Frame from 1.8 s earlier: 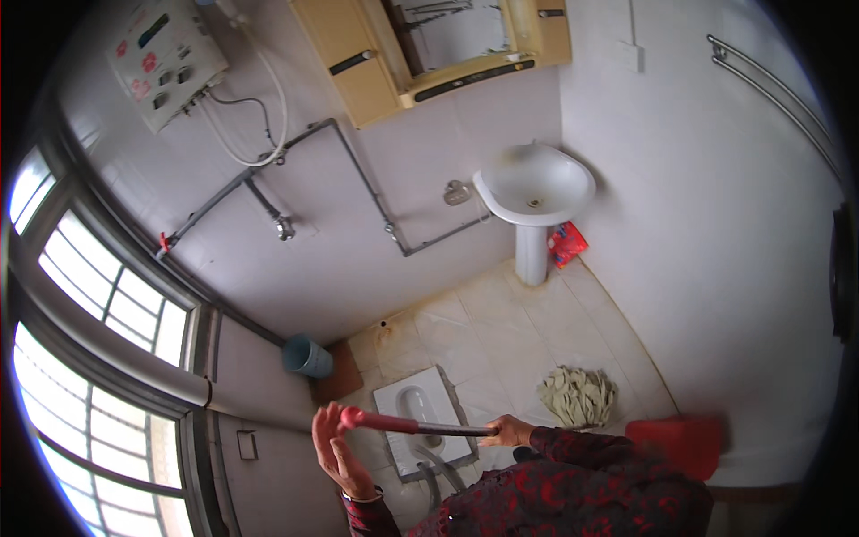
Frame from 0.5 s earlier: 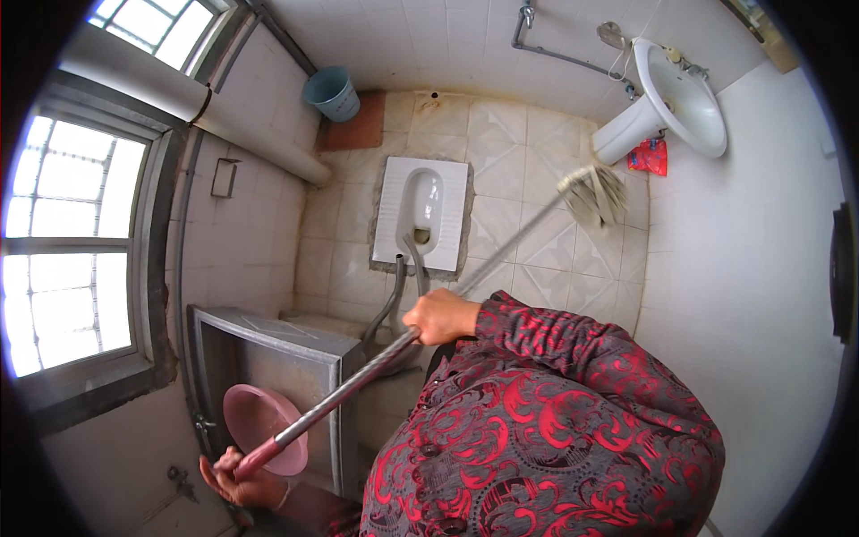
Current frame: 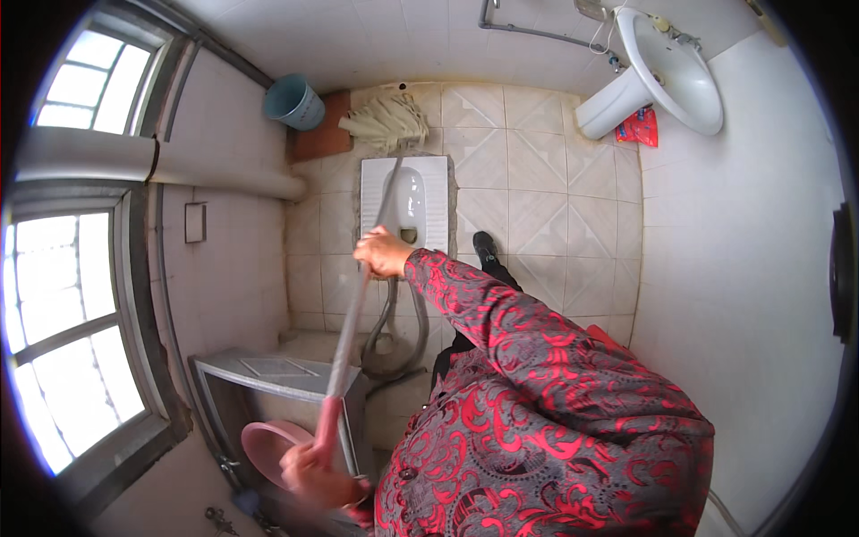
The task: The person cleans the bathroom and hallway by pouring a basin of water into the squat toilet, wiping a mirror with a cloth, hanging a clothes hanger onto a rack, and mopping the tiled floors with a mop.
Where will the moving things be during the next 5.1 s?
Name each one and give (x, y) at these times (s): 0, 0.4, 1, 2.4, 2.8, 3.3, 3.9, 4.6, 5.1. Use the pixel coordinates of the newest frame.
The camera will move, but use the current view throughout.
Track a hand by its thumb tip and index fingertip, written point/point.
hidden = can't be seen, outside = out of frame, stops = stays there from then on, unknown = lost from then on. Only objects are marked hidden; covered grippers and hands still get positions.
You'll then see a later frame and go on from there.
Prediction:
string mop with pink grip: (370, 252) (424, 167) (547, 218) (546, 218) (536, 239) (498, 95) (423, 222) (529, 369) (590, 264)
left hand: (299, 469)/(296, 462) (282, 398)/(278, 374) (399, 151)/(409, 137) (256, 286)/(264, 276) (250, 253)/(250, 241) (130, 408)/(134, 382) (624, 344)/(630, 310) (702, 530)/(699, 519) (690, 514)/(660, 491)
right hand: (362, 275)/(365, 268) (393, 224)/(400, 218) (531, 255)/(544, 254) (489, 257)/(493, 245) (493, 276)/(496, 266) (445, 164)/(455, 155) (397, 277)/(395, 254) (498, 409)/(484, 398) (606, 197)/(601, 194)

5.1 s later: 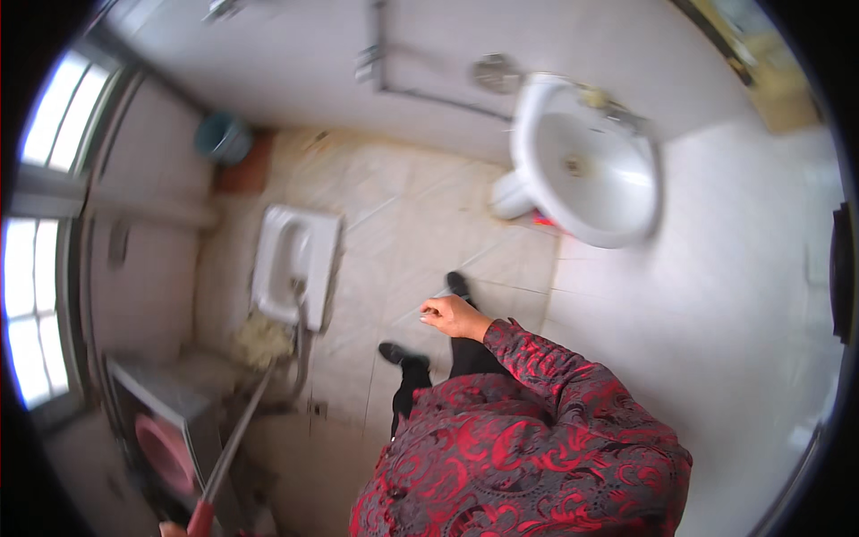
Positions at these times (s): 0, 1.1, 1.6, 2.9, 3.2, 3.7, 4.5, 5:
string mop with pink grip: (242, 423) (294, 321) (286, 335) (306, 324) (300, 326) (305, 321) (391, 307) hidden
left hand: outside (111, 361)/(116, 352) (126, 415)/(127, 399) (156, 371)/(158, 359) (160, 364)/(163, 353) (174, 359)/(176, 345) (151, 396)/(162, 371) (152, 365)/(156, 347)
right hand: (424, 320)/(425, 313) (649, 124)/(644, 127) (639, 149)/(635, 151) (635, 144)/(631, 152) (649, 122)/(643, 129) (649, 137)/(644, 150) (615, 193)/(614, 202) (685, 126)/(685, 130)

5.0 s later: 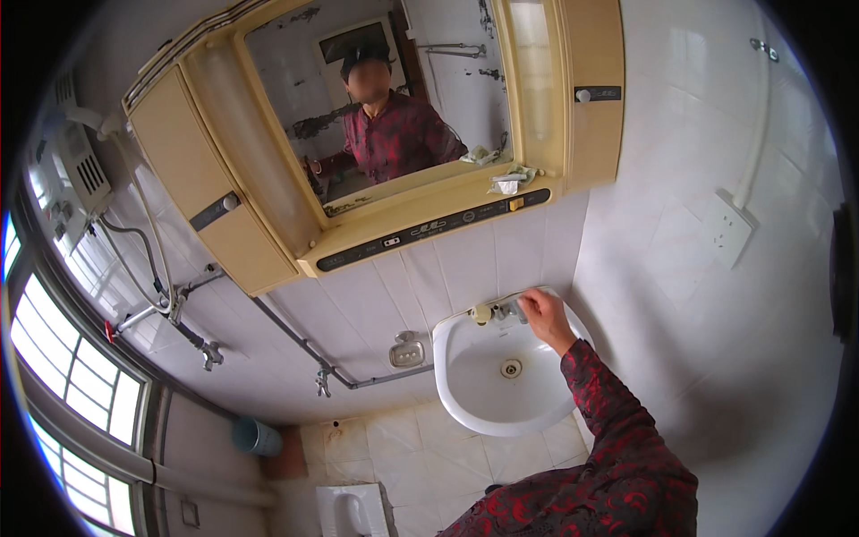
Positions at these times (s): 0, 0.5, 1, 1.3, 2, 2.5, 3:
crumpled white and green tube: (513, 180) (513, 180) (503, 169) (502, 166) (499, 181) (489, 177) (487, 181)
right hand: (523, 303)/(527, 303) (536, 198)/(534, 179) (513, 168)/(518, 174) (511, 156)/(522, 171) (492, 196)/(501, 182) (480, 192)/(494, 189) (481, 197)/(481, 188)

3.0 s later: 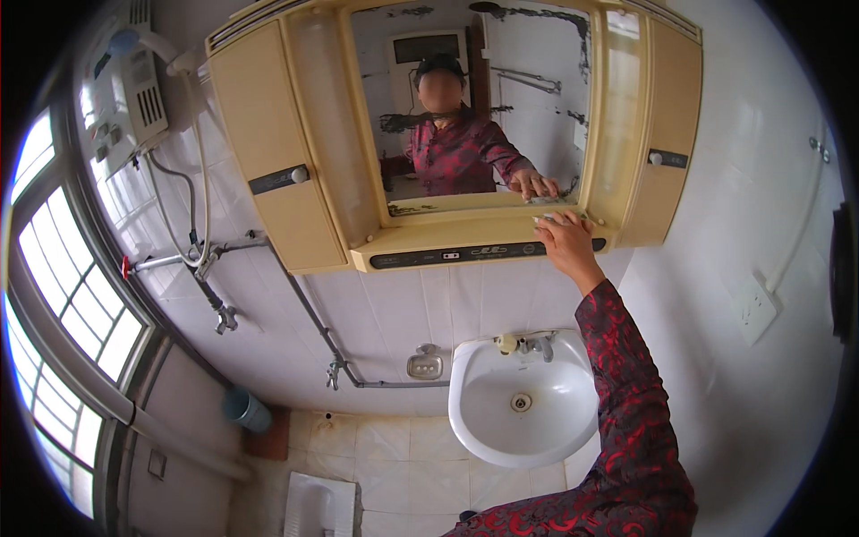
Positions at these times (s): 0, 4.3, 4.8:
left hand: outside (286, 508)/(286, 509) (287, 507)/(287, 508)

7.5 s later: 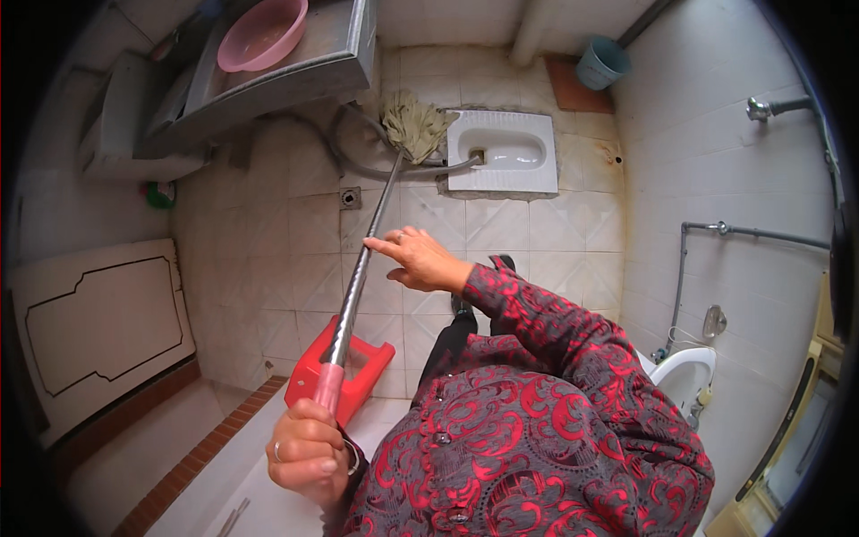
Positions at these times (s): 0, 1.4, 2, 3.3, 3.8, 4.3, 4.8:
string mop with pink grip: (368, 248) (593, 195) (564, 257) (447, 413) (383, 291) (290, 323) (283, 368)
left hand: (331, 473)/(328, 464) (515, 70)/(535, 71) (571, 84)/(583, 95) (693, 456)/(662, 462) (598, 316)/(586, 319) (416, 386)/(414, 383) outside
right hand: (394, 276)/(373, 245) (548, 209)/(551, 210) (526, 239)/(527, 245) (471, 350)/(465, 354) (415, 252)/(406, 258) (316, 297)/(312, 297) (327, 341)/(324, 343)

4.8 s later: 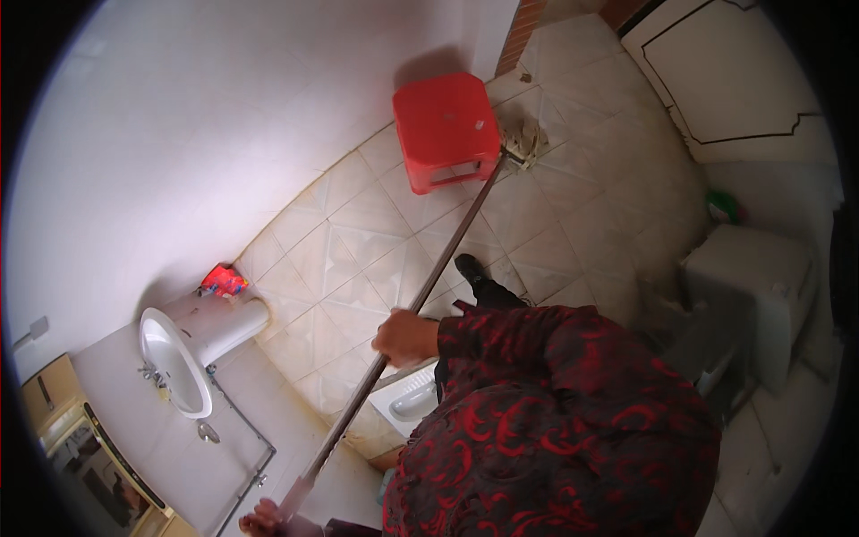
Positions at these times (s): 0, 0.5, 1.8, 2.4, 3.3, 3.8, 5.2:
string mop with pink grip: (416, 306) (394, 362) (308, 365) (347, 330) (425, 207) (420, 174) (455, 213)
red plastic stool: (447, 132) (366, 184) (309, 242) (270, 274) stops
pink wire clothes hanger: hidden (435, 110) (435, 110) (435, 110) (435, 110) (435, 110) (423, 162)
left hand: (243, 532)/(255, 527) outside unknown
right hand: (389, 365)/(394, 351) (383, 462)/(380, 443) (304, 429)/(302, 422) (341, 382)/(338, 369) (431, 240)/(443, 225) (464, 161)/(462, 154) (433, 156)/(435, 158)

